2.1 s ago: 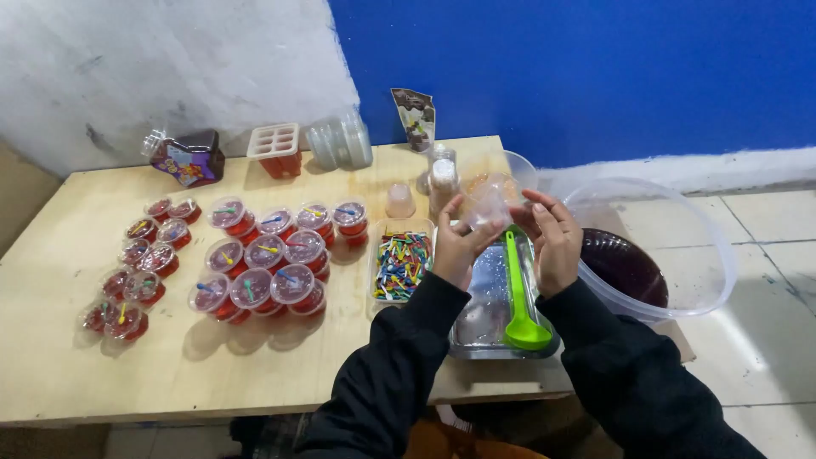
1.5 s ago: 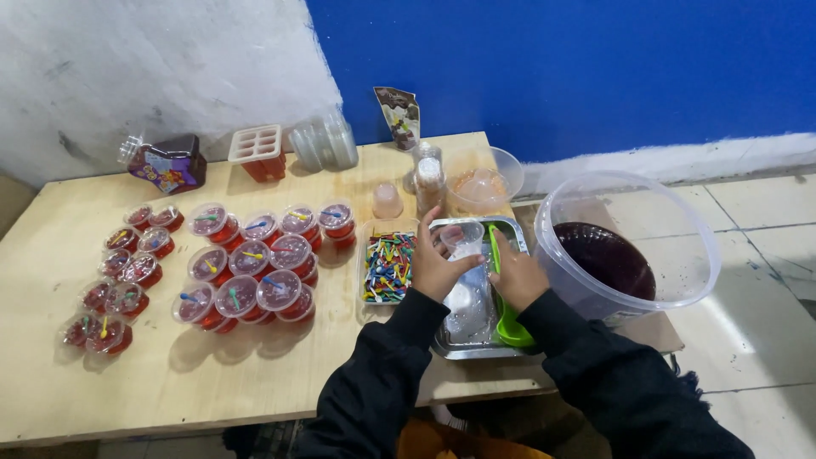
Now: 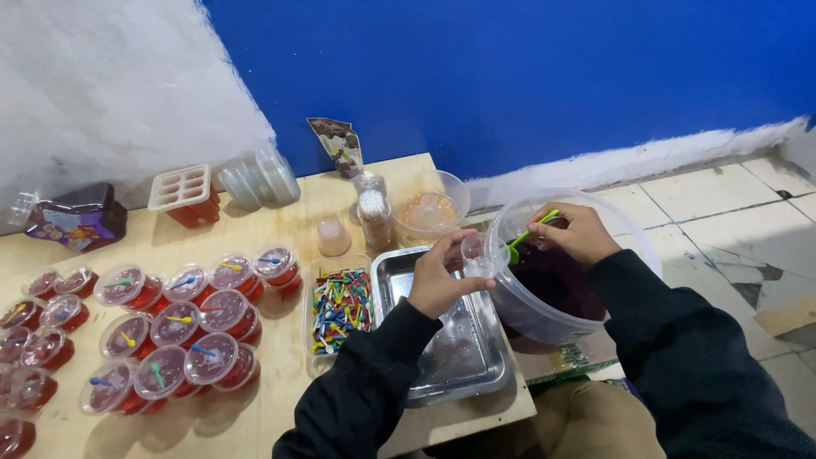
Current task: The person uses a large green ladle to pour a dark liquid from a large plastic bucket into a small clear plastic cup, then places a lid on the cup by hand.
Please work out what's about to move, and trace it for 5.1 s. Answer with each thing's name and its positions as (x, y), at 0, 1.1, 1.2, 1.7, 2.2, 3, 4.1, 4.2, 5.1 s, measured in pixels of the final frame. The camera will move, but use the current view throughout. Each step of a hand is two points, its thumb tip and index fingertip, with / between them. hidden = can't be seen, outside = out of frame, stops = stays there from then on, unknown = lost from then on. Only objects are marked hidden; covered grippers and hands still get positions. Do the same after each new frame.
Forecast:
large green ladle: (525, 237) (548, 277) (536, 267) (542, 245) (558, 281) (557, 252) (547, 242) (555, 252) (541, 238)
right hand: (529, 227)/(531, 221) (535, 253)/(549, 265) (532, 240)/(538, 249) (543, 236)/(544, 231) (540, 263)/(552, 268) (549, 244)/(551, 241) (548, 228)/(550, 225) (548, 243)/(551, 243) (550, 226)/(550, 220)

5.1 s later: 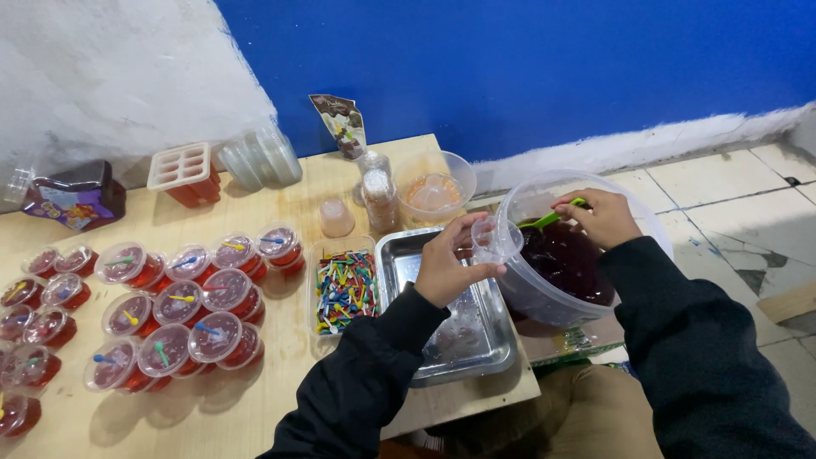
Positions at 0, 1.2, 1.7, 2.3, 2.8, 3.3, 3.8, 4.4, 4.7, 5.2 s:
small clear plastic cup: (495, 241) (496, 241) (497, 240) (497, 240) (495, 239) (492, 236) (488, 233) (482, 230) (480, 228) (472, 228)
large green ladle: (548, 221) (555, 222) (564, 262) (560, 222) (567, 257) (574, 231) (605, 197) (579, 181) (562, 184) (549, 188)
left hand: (506, 272)/(485, 216) (508, 271)/(486, 216) (509, 271)/(487, 216) (507, 271)/(486, 216) (508, 269)/(485, 215) (507, 265)/(482, 213) (502, 258)/(479, 209) (499, 254)/(475, 208) (496, 248)/(468, 209) (491, 246)/(464, 207)
right hand: (558, 208)/(558, 202) (561, 211)/(559, 207) (550, 239)/(560, 249) (562, 210)/(565, 209) (556, 225)/(562, 241) (606, 167)/(595, 195) (677, 130)/(653, 159) (662, 114)/(633, 147) (641, 134)/(613, 158) (639, 162)/(605, 174)

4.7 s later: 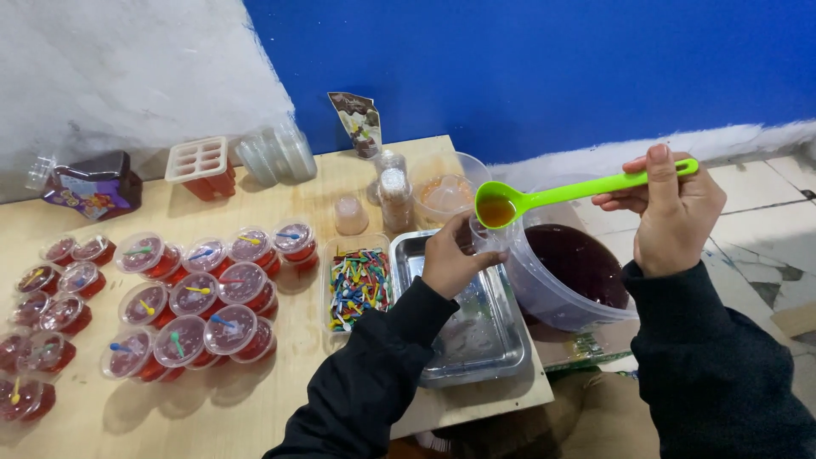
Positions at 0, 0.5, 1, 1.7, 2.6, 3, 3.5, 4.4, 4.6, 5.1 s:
small clear plastic cup: (491, 232) (483, 232) (488, 230) (500, 244) (479, 238) (464, 234) (460, 228) (464, 229) (469, 231) (489, 246)
large green ladle: (576, 191) (564, 195) (601, 187) (598, 229) (623, 207) (575, 176) (534, 180) (534, 193) (568, 188) (614, 212)
left hand: (507, 254)/(479, 213) (502, 251)/(475, 211) (504, 254)/(483, 211) (518, 272)/(497, 223) (492, 264)/(472, 218) (485, 257)/(460, 213) (475, 247)/(447, 210) (478, 249)/(452, 211) (483, 254)/(460, 212) (502, 272)/(485, 227)
right hand: (660, 144)/(629, 167) (656, 172)/(621, 183) (709, 159)/(662, 173) (618, 196)/(616, 210) (702, 155)/(676, 175) (657, 111)/(629, 143) (601, 133)/(582, 153) (620, 169)/(585, 177) (663, 162)/(624, 174) (661, 180)/(652, 186)

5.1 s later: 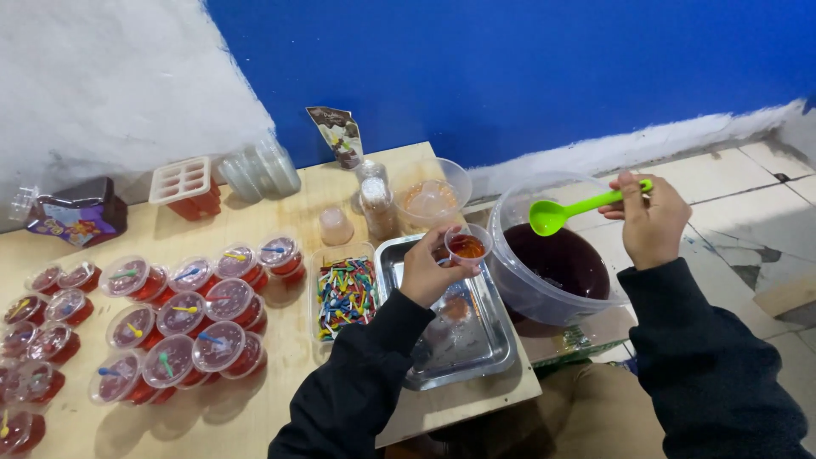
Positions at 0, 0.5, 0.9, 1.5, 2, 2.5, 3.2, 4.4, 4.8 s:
small clear plastic cup: (467, 247) (473, 252) (471, 252) (460, 247) (450, 241) (445, 237) (442, 235) (417, 275) (417, 276)
large green ladle: (584, 207) (574, 230) (585, 232) (586, 194) (521, 186) (503, 192) (497, 199) (460, 306) (462, 312)
left hand: (480, 272)/(462, 229) (490, 278)/(468, 233) (485, 278)/(468, 234) (475, 269)/(455, 230) (468, 263)/(442, 224) (461, 256)/(432, 219) (460, 255)/(431, 219) (432, 294)/(407, 255) (432, 296)/(407, 258)
right hand: (623, 174)/(617, 180) (592, 198)/(586, 207) (634, 184)/(619, 202) (662, 131)/(635, 159) (585, 130)/(566, 153) (570, 157)/(551, 169) (575, 191)/(548, 197) (457, 232)/(463, 220) (455, 244)/(468, 231)

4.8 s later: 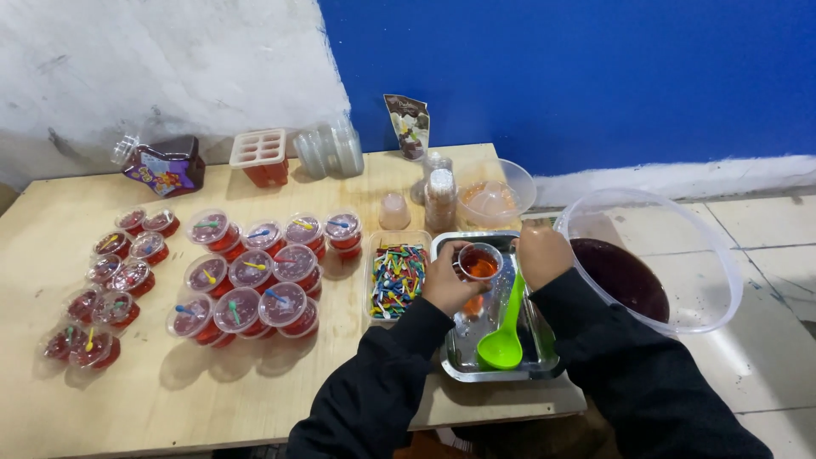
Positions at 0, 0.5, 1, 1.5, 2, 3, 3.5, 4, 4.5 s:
small clear plastic cup: (479, 264) (478, 264) (480, 267) (479, 274) (472, 279) stops
clear round cup lid: hidden hidden hidden hidden hidden (486, 198) (473, 253) (473, 267) (471, 266)
left hand: (491, 286)/(471, 247) (489, 283)/(469, 245) (488, 287)/(469, 248) (481, 289)/(467, 239) (488, 245)/(490, 212) (474, 209)/(473, 186) (457, 256)/(463, 246) (455, 275)/(461, 267) (462, 274)/(457, 269)
right hand: (515, 242)/(529, 231) (495, 233)/(495, 250) (496, 248)/(491, 250) (493, 255)/(488, 257) (510, 217)/(509, 213) (501, 196)/(503, 193) (487, 258)/(485, 251) (489, 280)/(486, 272) (484, 269)/(486, 265)

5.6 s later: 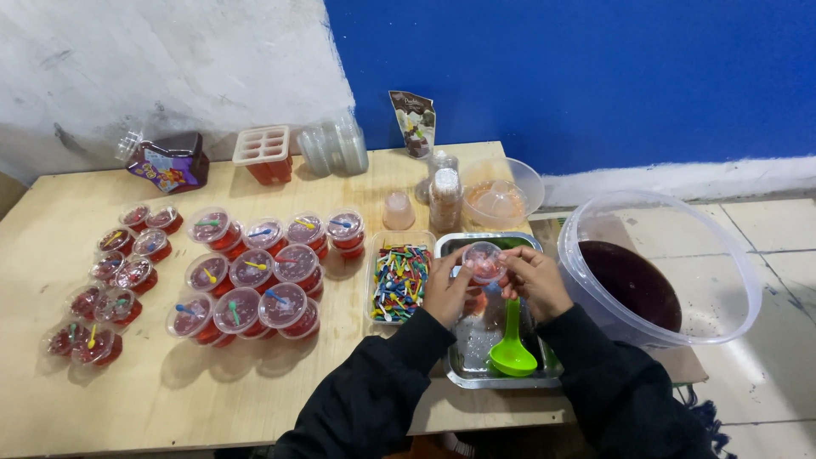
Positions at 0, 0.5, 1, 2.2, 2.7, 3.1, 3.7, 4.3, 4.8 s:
small clear plastic cup: (483, 268) (488, 270) (490, 270) (493, 283) (493, 272) (489, 268) stops
clear round cup lid: (483, 260) (490, 263) (491, 264) (494, 278) (494, 266) (490, 262) stops
left hand: (468, 262)/(468, 247) (479, 261)/(477, 246) (481, 260)/(482, 246) (482, 263)/(482, 267) (485, 259)/(485, 254) (476, 255)/(479, 254) (485, 258)/(481, 250) stops
right hand: (501, 257)/(499, 256) (505, 241)/(496, 261) (510, 237)/(497, 277) (498, 248)/(495, 282) (504, 241)/(500, 270) (509, 237)/(492, 279) (502, 245)/(495, 272) (501, 248)/(492, 274) (495, 262)/(491, 276)

